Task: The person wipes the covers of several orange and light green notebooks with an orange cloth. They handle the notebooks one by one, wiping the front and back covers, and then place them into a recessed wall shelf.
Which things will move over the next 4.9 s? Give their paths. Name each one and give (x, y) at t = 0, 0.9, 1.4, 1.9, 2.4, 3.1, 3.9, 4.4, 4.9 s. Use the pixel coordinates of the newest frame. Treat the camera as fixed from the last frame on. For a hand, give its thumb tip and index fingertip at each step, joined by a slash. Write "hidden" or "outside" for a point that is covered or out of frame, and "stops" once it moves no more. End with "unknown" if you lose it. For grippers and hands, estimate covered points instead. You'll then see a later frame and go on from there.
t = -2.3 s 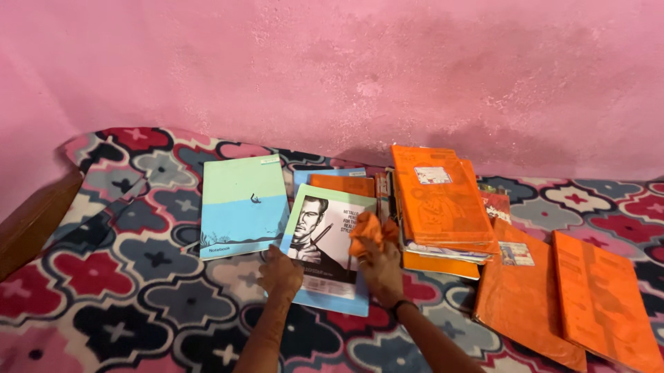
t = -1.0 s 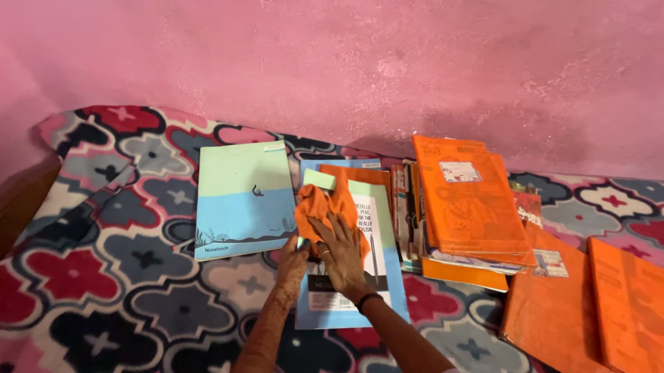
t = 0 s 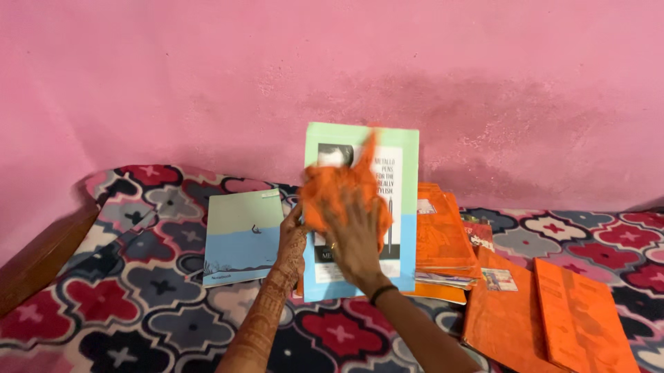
green and blue notebook: (360, 211) (348, 180) (328, 167) (345, 178) (360, 201) (359, 207) (333, 227) (338, 224) (322, 215)
orange cloth: (345, 193) (390, 142) (353, 224) (330, 214) (338, 157) (407, 182) (410, 178) (332, 174) (355, 185)
left hand: (317, 218)/(310, 197) (305, 191)/(301, 175) (285, 186)/(284, 174) (284, 184)/(297, 184) (315, 209)/(316, 190) (346, 211)/(345, 184) (298, 203)/(294, 185) (304, 193)/(310, 184) (303, 180)/(301, 174)
right hand: (331, 227)/(331, 196) (367, 182)/(371, 153) (353, 258)/(341, 231) (319, 264)/(310, 234) (317, 195)/(317, 165) (377, 184)/(376, 175) (389, 191)/(391, 188) (306, 201)/(309, 171) (344, 198)/(348, 178)

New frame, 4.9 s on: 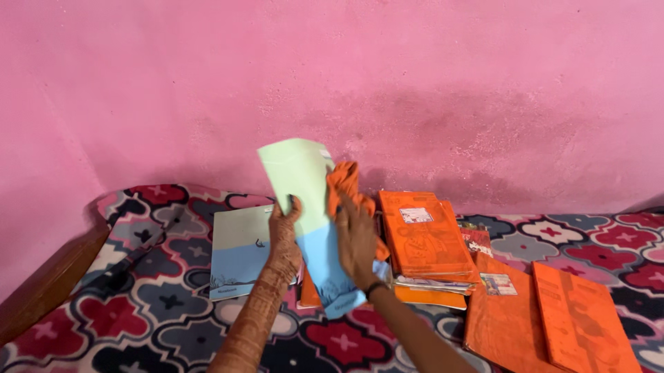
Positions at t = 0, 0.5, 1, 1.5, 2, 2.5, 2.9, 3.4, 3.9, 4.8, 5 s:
green and blue notebook: (321, 227) (329, 228) (322, 226) (311, 227) (332, 225) (333, 239) (331, 255) (321, 250) (317, 216) (330, 216) (332, 221)
orange cloth: (351, 197) (332, 187) (338, 180) (335, 199) (389, 196) (406, 194) (366, 197) (368, 200) (384, 201) (394, 206) (394, 209)
left hand: (301, 194)/(299, 188) (304, 209)/(308, 189) (307, 214)/(313, 193) (310, 212)/(316, 200) (302, 216)/(297, 197) (298, 223)/(274, 197) (334, 214)/(318, 182) (307, 191)/(298, 185) (281, 205)/(217, 176) (288, 226)/(289, 223) (290, 222)/(282, 221)
right hand: (340, 210)/(344, 190) (308, 208)/(316, 183) (314, 199)/(335, 169) (307, 201)/(335, 187) (364, 198)/(358, 200) (383, 198)/(375, 198) (350, 219)/(347, 202) (349, 222)/(353, 208) (361, 213)/(365, 215) (372, 213)/(372, 215) (372, 214)/(378, 216)

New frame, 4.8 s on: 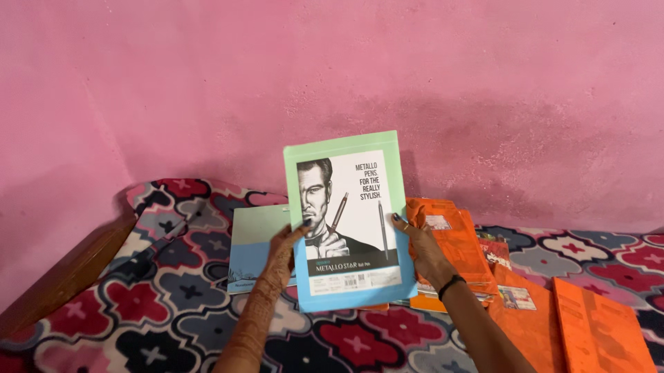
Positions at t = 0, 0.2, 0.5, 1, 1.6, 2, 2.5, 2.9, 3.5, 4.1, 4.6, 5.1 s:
green and blue notebook: (350, 221) (351, 226) (339, 224) (368, 234) (355, 224) (357, 222) (321, 209) (329, 196) (331, 192) (345, 172) (348, 118) outside
orange cloth: (415, 214) (414, 217) (367, 214) (395, 208) (429, 201) (395, 174) (374, 237) (372, 290) stops
left hand: (307, 228)/(308, 226) (310, 224)/(302, 222) (347, 221)/(338, 216) (333, 202)/(311, 187) (321, 227)/(317, 211) (331, 222)/(329, 210) (306, 212)/(304, 201) (296, 201)/(293, 194) (301, 198)/(296, 189) (306, 209)/(297, 198) (291, 165)/(284, 152) outside
right hand: (392, 220)/(391, 222) (391, 221)/(398, 223) (373, 208)/(369, 198) (406, 203)/(388, 204) (405, 198)/(409, 208) (356, 203)/(376, 168) (366, 266)/(367, 231) (361, 232)/(373, 209) (372, 229)/(376, 212) (382, 212)/(385, 200) (385, 166)/(391, 154) outside

